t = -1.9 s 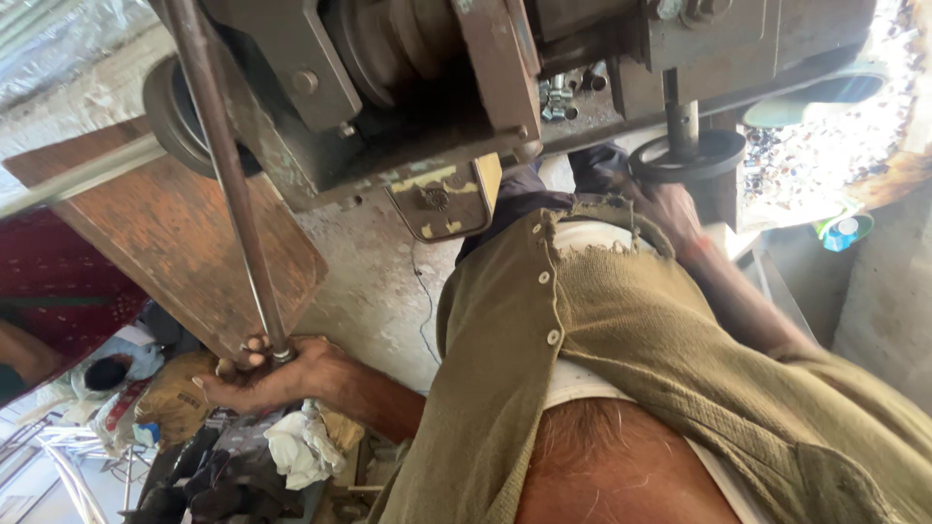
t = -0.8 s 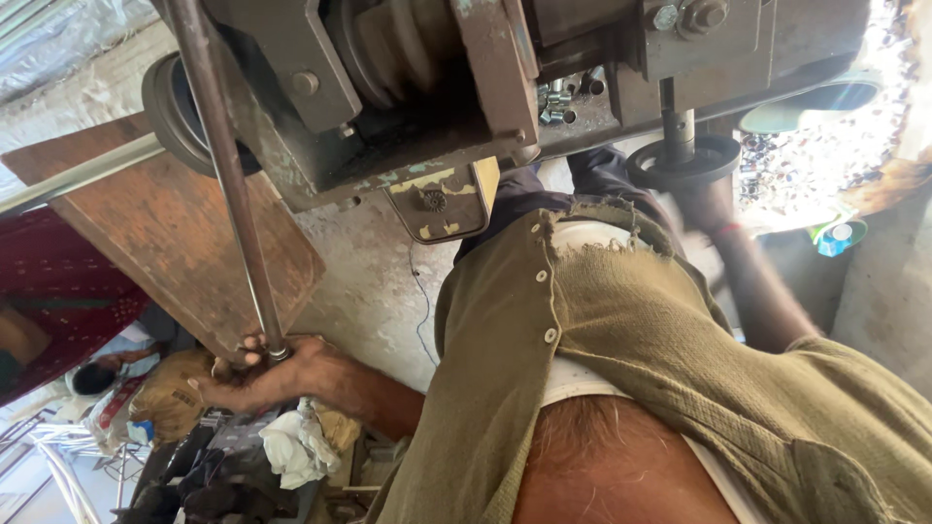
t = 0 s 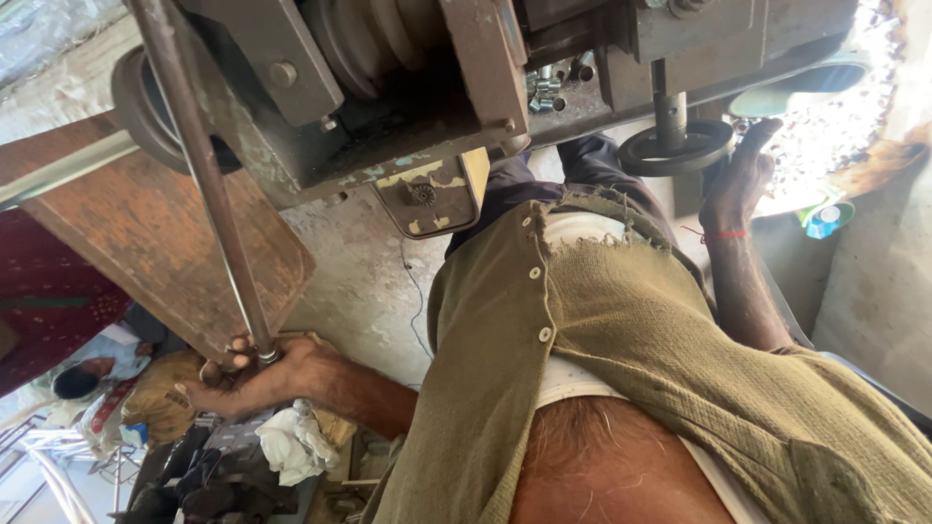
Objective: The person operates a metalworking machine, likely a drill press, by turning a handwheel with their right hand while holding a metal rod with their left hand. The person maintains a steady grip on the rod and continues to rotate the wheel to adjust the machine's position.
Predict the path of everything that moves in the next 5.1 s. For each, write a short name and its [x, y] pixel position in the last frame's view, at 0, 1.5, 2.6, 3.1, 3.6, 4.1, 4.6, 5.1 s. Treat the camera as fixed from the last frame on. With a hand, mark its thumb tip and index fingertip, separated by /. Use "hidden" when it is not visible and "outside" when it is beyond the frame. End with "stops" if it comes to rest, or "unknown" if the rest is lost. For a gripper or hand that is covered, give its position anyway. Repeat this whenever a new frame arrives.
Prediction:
long steel lever rod: [208, 175] [224, 181] stops
right hand: [780, 122]/[730, 174] [654, 173]/[652, 166] [641, 169]/[637, 161] [658, 165]/[652, 164] [677, 162]/[671, 150] [772, 131]/[709, 138] [770, 123]/[722, 151] [700, 169]/[686, 179]

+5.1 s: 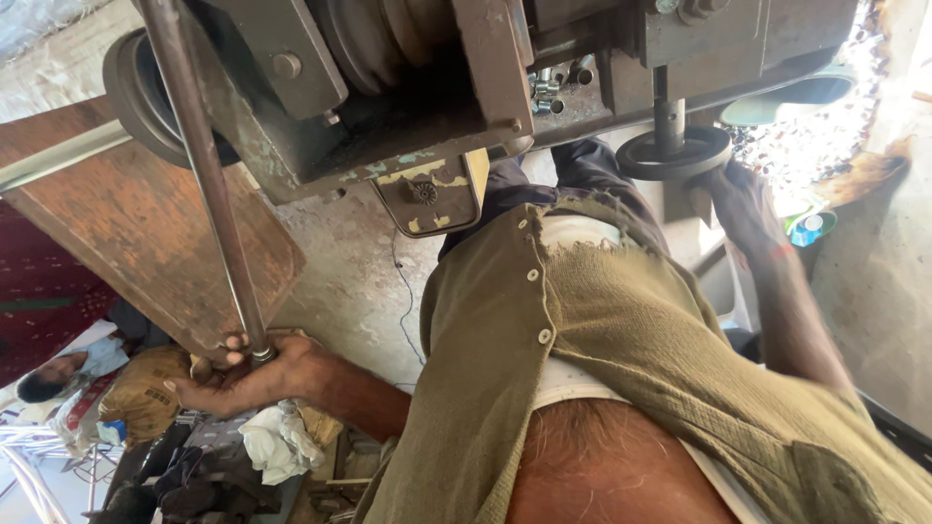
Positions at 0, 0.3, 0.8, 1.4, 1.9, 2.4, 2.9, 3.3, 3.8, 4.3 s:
left hand: [169, 387]/[200, 363] [184, 390]/[219, 365] [168, 385]/[199, 362] [169, 386]/[200, 362] [170, 382]/[202, 363] [171, 387]/[204, 361] [163, 386]/[197, 364] stops
right hand: [691, 173]/[676, 183] [655, 167]/[649, 161] [668, 160]/[665, 149] [770, 134]/[704, 153] [648, 170]/[643, 184] [637, 182]/[629, 178] [674, 173]/[663, 170] [696, 170]/[679, 175] [779, 133]/[724, 177] [673, 157]/[668, 152]

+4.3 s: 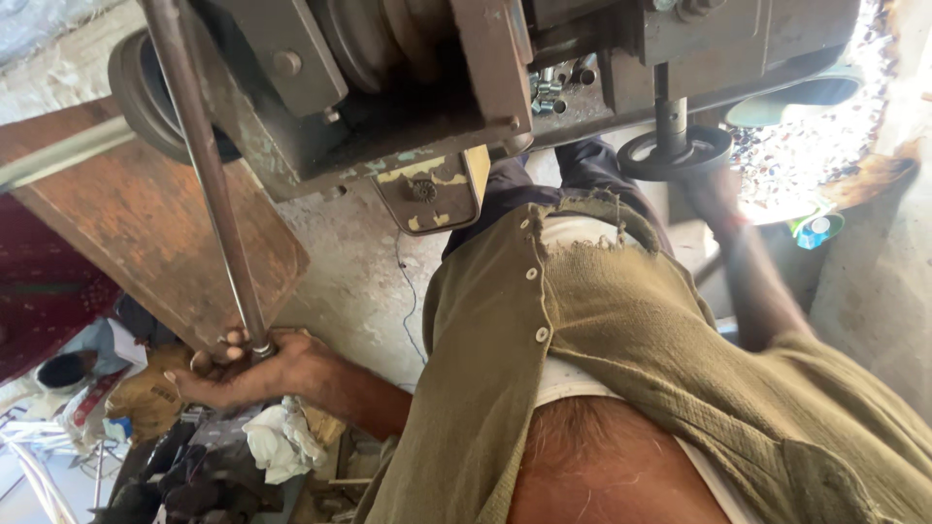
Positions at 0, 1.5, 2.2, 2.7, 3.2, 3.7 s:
right hand: [677, 160]/[672, 156] [781, 141]/[729, 173] [693, 176]/[680, 174] [641, 167]/[639, 165] [646, 186]/[643, 185] [778, 134]/[717, 175]

